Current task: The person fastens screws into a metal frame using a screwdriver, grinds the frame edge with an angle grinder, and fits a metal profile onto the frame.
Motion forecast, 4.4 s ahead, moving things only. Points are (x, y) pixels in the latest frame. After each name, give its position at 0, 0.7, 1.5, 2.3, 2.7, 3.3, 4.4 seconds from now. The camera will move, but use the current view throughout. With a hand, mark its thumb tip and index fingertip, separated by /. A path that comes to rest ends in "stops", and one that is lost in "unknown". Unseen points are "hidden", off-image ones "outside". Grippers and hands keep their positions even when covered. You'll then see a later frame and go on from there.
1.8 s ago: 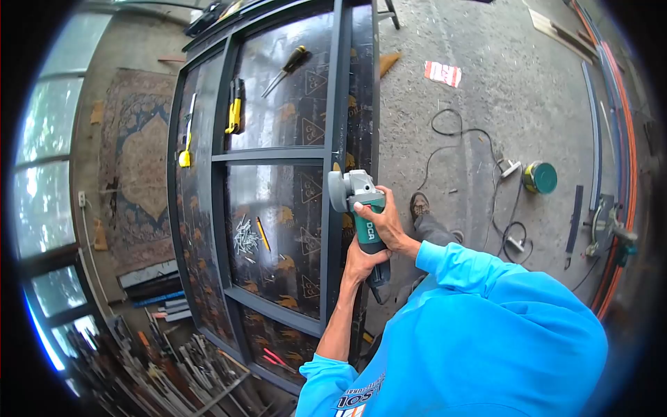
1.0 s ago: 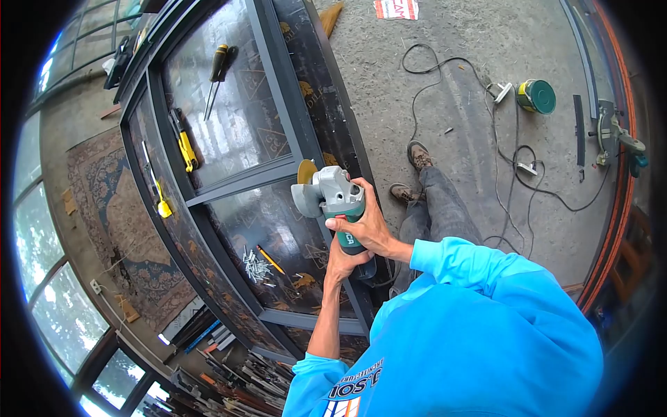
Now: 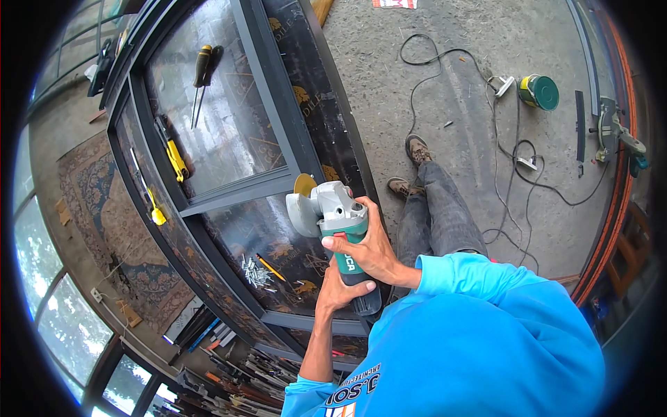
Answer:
green angle grinder: (343, 227) (343, 224) (341, 221) (345, 220) (343, 217) (351, 230) (400, 165)
left hand: (374, 286)/(356, 252) (372, 281)/(357, 252) (371, 276)/(356, 248) (376, 275)/(357, 245) (376, 272)/(357, 243) (382, 284)/(364, 249) (442, 224)/(422, 180)
right hand: (329, 246)/(356, 200) (327, 242)/(353, 199) (323, 235)/(352, 194) (328, 232)/(354, 192) (326, 229)/(354, 189) (336, 242)/(360, 196) (383, 194)/(388, 121)

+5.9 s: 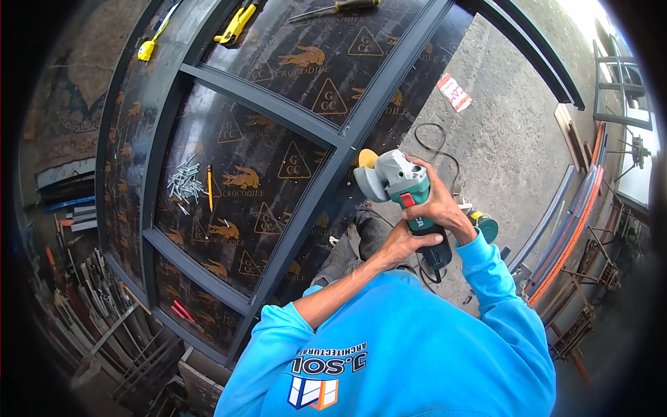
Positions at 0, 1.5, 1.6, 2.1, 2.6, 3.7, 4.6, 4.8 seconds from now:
green angle grinder: (411, 196) (398, 183) (399, 182) (430, 226) (353, 346) (259, 357) (257, 339) (257, 338)
left hand: (440, 239)/(433, 225) (429, 232)/(432, 210) (429, 232)/(432, 209) (438, 281)/(443, 254) (362, 372)/(365, 347) (259, 376)/(260, 359) (257, 360)/(254, 341) (257, 360)/(253, 341)
right hand: (408, 213)/(413, 161) (401, 202)/(407, 152) (401, 202)/(407, 153) (418, 246)/(442, 200) (350, 352)/(355, 332) (250, 369)/(272, 352) (251, 352)/(271, 334) (251, 352)/(271, 333)

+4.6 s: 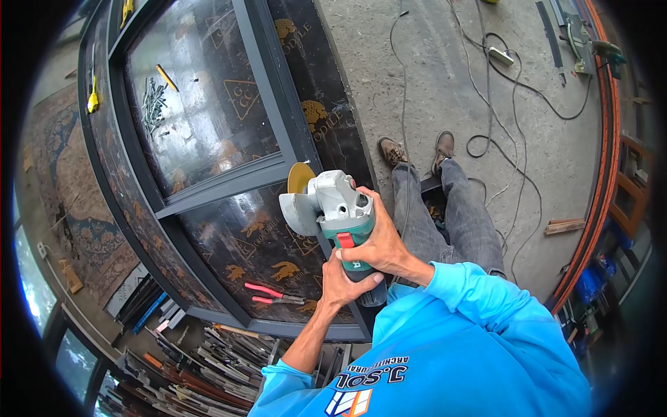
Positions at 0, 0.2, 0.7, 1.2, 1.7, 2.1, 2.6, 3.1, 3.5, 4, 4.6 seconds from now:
green angle grinder: (346, 225) (345, 223) (344, 221) (346, 221) (345, 218) (345, 220) (344, 217) (346, 218) (346, 217) (350, 212) (412, 203)
left hand: (379, 276)/(356, 247) (378, 275)/(355, 247) (378, 274)/(355, 247) (382, 276)/(352, 238) (380, 275)/(352, 239) (377, 273)/(357, 248) (377, 271)/(354, 245) (379, 272)/(355, 244) (379, 269)/(356, 243) (383, 270)/(357, 240) (430, 271)/(406, 225)
right hand: (342, 251)/(358, 188) (341, 249)/(356, 187) (341, 247)/(355, 185) (343, 249)/(355, 186) (341, 245)/(352, 186) (338, 246)/(353, 188) (337, 244)/(350, 186) (341, 246)/(352, 190) (342, 244)/(352, 189) (345, 241)/(357, 189) (398, 237)/(395, 193)

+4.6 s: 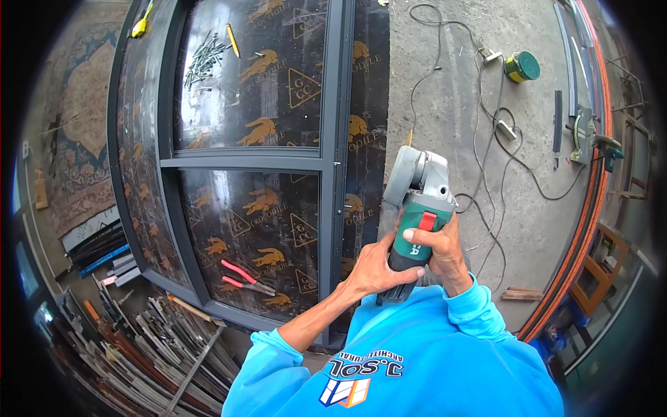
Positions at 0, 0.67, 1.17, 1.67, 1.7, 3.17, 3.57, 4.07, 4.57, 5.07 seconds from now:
green angle grinder: (421, 216) (450, 184) (400, 179) (394, 175) (394, 174) hidden hidden hidden hidden hidden
left hand: (421, 273)/(405, 236) (480, 221)/(459, 187) (464, 175)/(445, 154) stops
right hand: (411, 234)/(412, 204) (436, 206)/(449, 129) (421, 183)/(386, 152) (412, 174)/(379, 150) (412, 173)/(378, 150) unknown

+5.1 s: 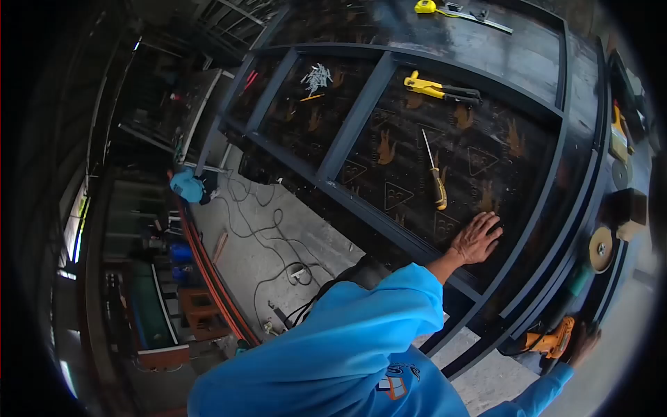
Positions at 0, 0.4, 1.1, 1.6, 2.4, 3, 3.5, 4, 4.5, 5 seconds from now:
large dark gray metal frame: (354, 117) (354, 117) (354, 117) (354, 117) (354, 117) (354, 117) (358, 123) (355, 141) (356, 145) (344, 154)
short dark gray metal profile: (609, 287) (629, 303) (431, 202) (496, 151) (230, 147) (224, 211) (263, 283) (276, 280) (267, 276) (253, 260)
short metal profile with red-brown face: (598, 288) (618, 302) (418, 202) (484, 159) (460, 173) stops
left hand: (496, 243)/(500, 229) (495, 244)/(500, 228) (344, 245)/(343, 240) (262, 280)/(262, 282) (207, 143)/(224, 130) (200, 204)/(212, 174) (278, 159)/(278, 144) (274, 172)/(274, 160) (275, 178)/(272, 166) (226, 211)/(243, 194)
right hand: (585, 324)/(596, 325) (603, 337)/(613, 342) (416, 241)/(444, 244) (508, 185)/(518, 175) (261, 180)/(261, 164) (243, 244)/(245, 230) (248, 295)/(257, 293) (262, 291)/(270, 291) (253, 287)/(260, 287) (238, 275)/(245, 272)

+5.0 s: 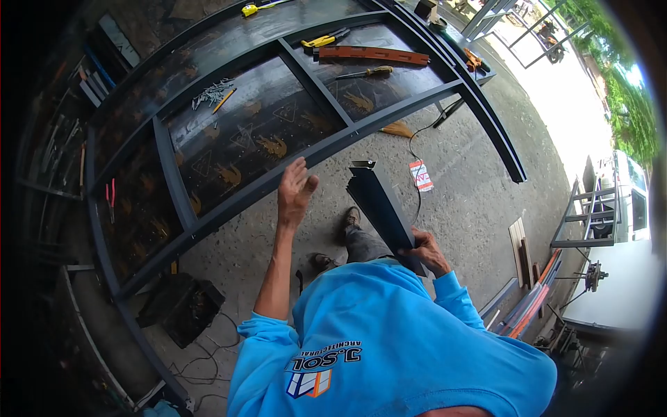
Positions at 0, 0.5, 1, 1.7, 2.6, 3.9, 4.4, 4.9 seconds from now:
short dark gray metal profile: (386, 214) (395, 233) (422, 208) (405, 196) (379, 178) stops
left hand: (315, 180)/(297, 159) (405, 233)/(382, 191) (400, 169)/(390, 149) (370, 147)/(364, 144) (358, 146)/(362, 146) (355, 147)/(361, 149) (360, 147)/(365, 146) (358, 144)/(358, 149)
right hand: (400, 253)/(397, 243) (403, 257)/(396, 242) (433, 240)/(431, 224) (417, 213)/(413, 206) (392, 218)/(394, 200) (392, 219)/(394, 201) (391, 226)/(397, 200) (394, 214)/(396, 204)

